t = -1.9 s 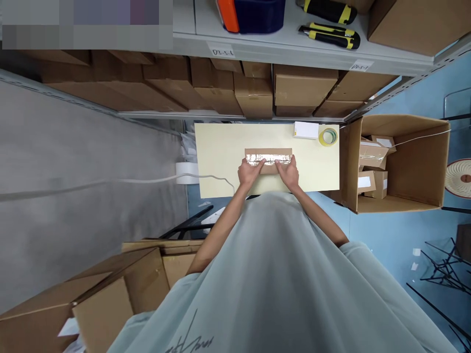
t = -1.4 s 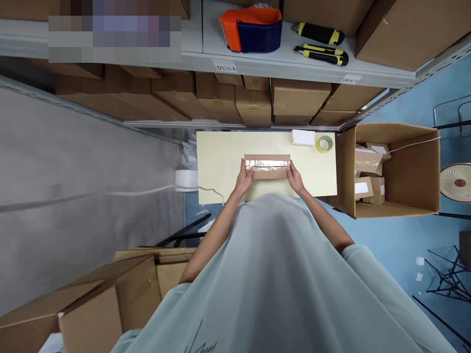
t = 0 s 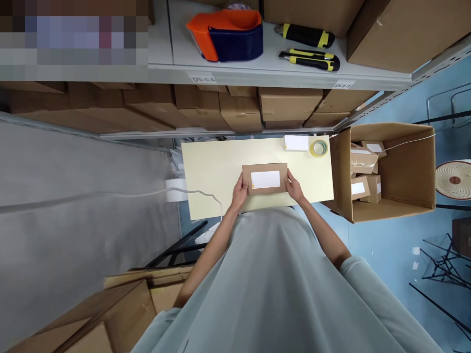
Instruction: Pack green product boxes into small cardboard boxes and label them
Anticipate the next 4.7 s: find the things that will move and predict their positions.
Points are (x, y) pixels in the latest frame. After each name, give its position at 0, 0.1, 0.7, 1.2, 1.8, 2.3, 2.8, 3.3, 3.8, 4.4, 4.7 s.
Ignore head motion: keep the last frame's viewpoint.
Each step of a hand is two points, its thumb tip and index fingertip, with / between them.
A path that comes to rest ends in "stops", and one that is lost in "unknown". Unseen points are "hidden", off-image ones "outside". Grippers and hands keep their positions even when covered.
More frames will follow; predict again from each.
white adhesive label: (297, 142) (297, 142) (297, 142) (296, 141) (301, 131) (318, 142) (317, 148) (331, 159) (269, 180) (255, 186) (255, 186)
left hand: (248, 182)/(243, 170) (249, 178)/(241, 166) (287, 152)/(291, 143) (284, 150)/(290, 149) (294, 142)/(294, 127) (300, 151)/(303, 139) (298, 150)/(303, 141) (303, 140)/(302, 140) (252, 180)/(253, 181) (245, 201)/(244, 200) (245, 200)/(245, 200)
right hand: (283, 177)/(285, 169) (284, 174)/(286, 168) (304, 151)/(300, 149) (307, 150)/(301, 151) (303, 136)/(302, 137) (326, 135)/(325, 138) (323, 149)/(324, 155) (329, 156)/(324, 160) (285, 181)/(284, 179) (274, 185)/(277, 180) (274, 184)/(277, 180)

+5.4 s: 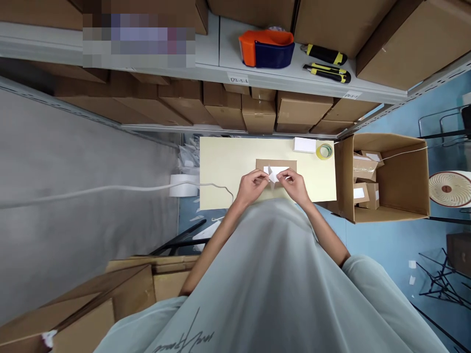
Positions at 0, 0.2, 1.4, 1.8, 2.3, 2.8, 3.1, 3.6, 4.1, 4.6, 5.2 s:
white adhesive label: (275, 175) (277, 169) (227, 156) (230, 156) (275, 162) (289, 169) (290, 174) (282, 176) (283, 174) (282, 151) (281, 167)
white label backing paper: (269, 177) (268, 175) (114, 143) hidden hidden hidden hidden hidden hidden hidden hidden
left hand: (268, 178)/(269, 181) (260, 171)/(261, 174) (140, 146)/(118, 145) (220, 162)/(220, 164) (264, 167)/(258, 170) (284, 175)/(277, 177) (285, 180)/(277, 184) (279, 184)/(274, 190) (277, 171)/(273, 174) (273, 186)/(268, 189) (266, 168)/(265, 169)
right hand: (277, 174)/(277, 179) (287, 169)/(287, 174) (236, 155)/(245, 159) (241, 168)/(248, 169) (284, 179)/(285, 178) (301, 183)/(299, 182) (299, 186)/(298, 185) (296, 185)/(294, 187) (296, 179)/(297, 174) (290, 155)/(293, 158) (290, 172)/(293, 175)

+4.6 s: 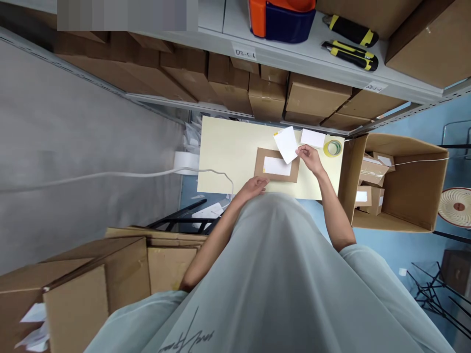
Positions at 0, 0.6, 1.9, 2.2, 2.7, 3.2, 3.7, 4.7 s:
white adhesive label: (286, 144) (284, 161) (279, 167) (279, 166) (279, 165) (279, 164) (278, 163) (276, 161)
left hand: (271, 180)/(266, 182) (267, 160)/(266, 161) (267, 172)/(265, 172) (268, 171)/(264, 172) (269, 171)/(265, 171) (271, 170)/(266, 170) (270, 164)/(266, 167) (268, 162)/(267, 166)
right hand: (294, 150)/(297, 153) (291, 167)/(294, 171) (285, 174)/(288, 178) (286, 173)/(288, 177) (285, 172)/(286, 176) stops

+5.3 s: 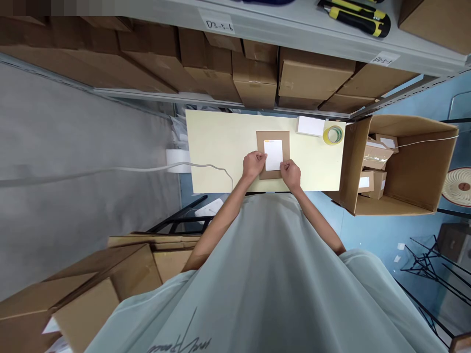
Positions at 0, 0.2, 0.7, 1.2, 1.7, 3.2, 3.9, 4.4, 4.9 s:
small brown cardboard box: (273, 154) (273, 154) (274, 156) (274, 155) (274, 155) (274, 155) (261, 155) stops
white adhesive label: (273, 155) (273, 155) (274, 156) (273, 156) (273, 156) (273, 156) (261, 155) stops
orange and blue tape dispenser: (265, 2) (265, 2) (265, 2) (265, 2) (265, 2) (265, 2) (265, 2) (265, 2) outside
left hand: (265, 155)/(265, 161) (265, 155)/(266, 159) (265, 159)/(263, 155) (272, 186)/(271, 169) (273, 157)/(269, 140) (268, 165)/(267, 149) (264, 173)/(267, 166) (254, 123)/(258, 120) (242, 3)/outside
right hand: (282, 164)/(282, 167) (282, 164)/(281, 167) (281, 164)/(283, 168) (279, 181)/(275, 169) (274, 154)/(275, 139) (273, 168)/(272, 154) (275, 149)/(267, 138) (276, 115)/(272, 102) outside

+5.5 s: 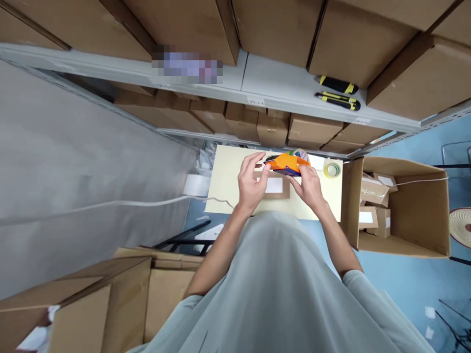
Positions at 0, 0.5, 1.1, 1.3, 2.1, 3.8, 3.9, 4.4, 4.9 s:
orange and blue tape dispenser: (287, 164) (302, 183) (307, 191) (305, 200) (322, 193) (312, 195) (313, 194) (311, 189) (305, 195)
left hand: (267, 166)/(266, 155) (282, 183)/(282, 175) (289, 187)/(289, 188) (288, 194)/(288, 196) (283, 201)/(281, 202) (280, 199)/(278, 198) (278, 198)/(275, 200) (288, 179)/(276, 169) (292, 192)/(287, 178)
right hand: (286, 177)/(290, 171) (300, 195)/(304, 191) (305, 202)/(308, 196) (303, 210)/(307, 203) (323, 201)/(326, 197) (312, 201)/(313, 196) (312, 202)/(314, 195) (313, 195)/(312, 190) (313, 197)/(306, 195)

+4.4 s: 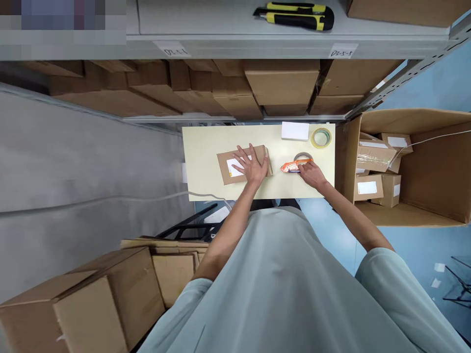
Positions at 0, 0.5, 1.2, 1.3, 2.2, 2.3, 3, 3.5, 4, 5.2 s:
white adhesive label: (238, 167) (243, 165) (242, 167) (241, 168) (231, 171) (230, 171) (229, 173) (240, 173) (233, 173) (241, 175)
orange and blue tape dispenser: (297, 165) (290, 172) (299, 164) (297, 162) (273, 181) (268, 185) (292, 157) (278, 161) (280, 175) (285, 165)
left hand: (265, 156)/(250, 146) (272, 170)/(265, 155) (268, 181)/(267, 166) (267, 182)/(266, 166) (259, 154)/(243, 140) (259, 159)/(250, 143) (260, 171)/(257, 157) (261, 182)/(256, 157) (253, 162)/(244, 152) (262, 171)/(248, 154)
right hand: (298, 172)/(299, 165) (298, 174)/(291, 171) (305, 165)/(302, 164) (305, 164)/(301, 163) (277, 186)/(273, 179) (274, 189)/(269, 183) (299, 160)/(297, 157) (284, 165)/(280, 161) (279, 182)/(279, 178) (287, 171)/(288, 167)

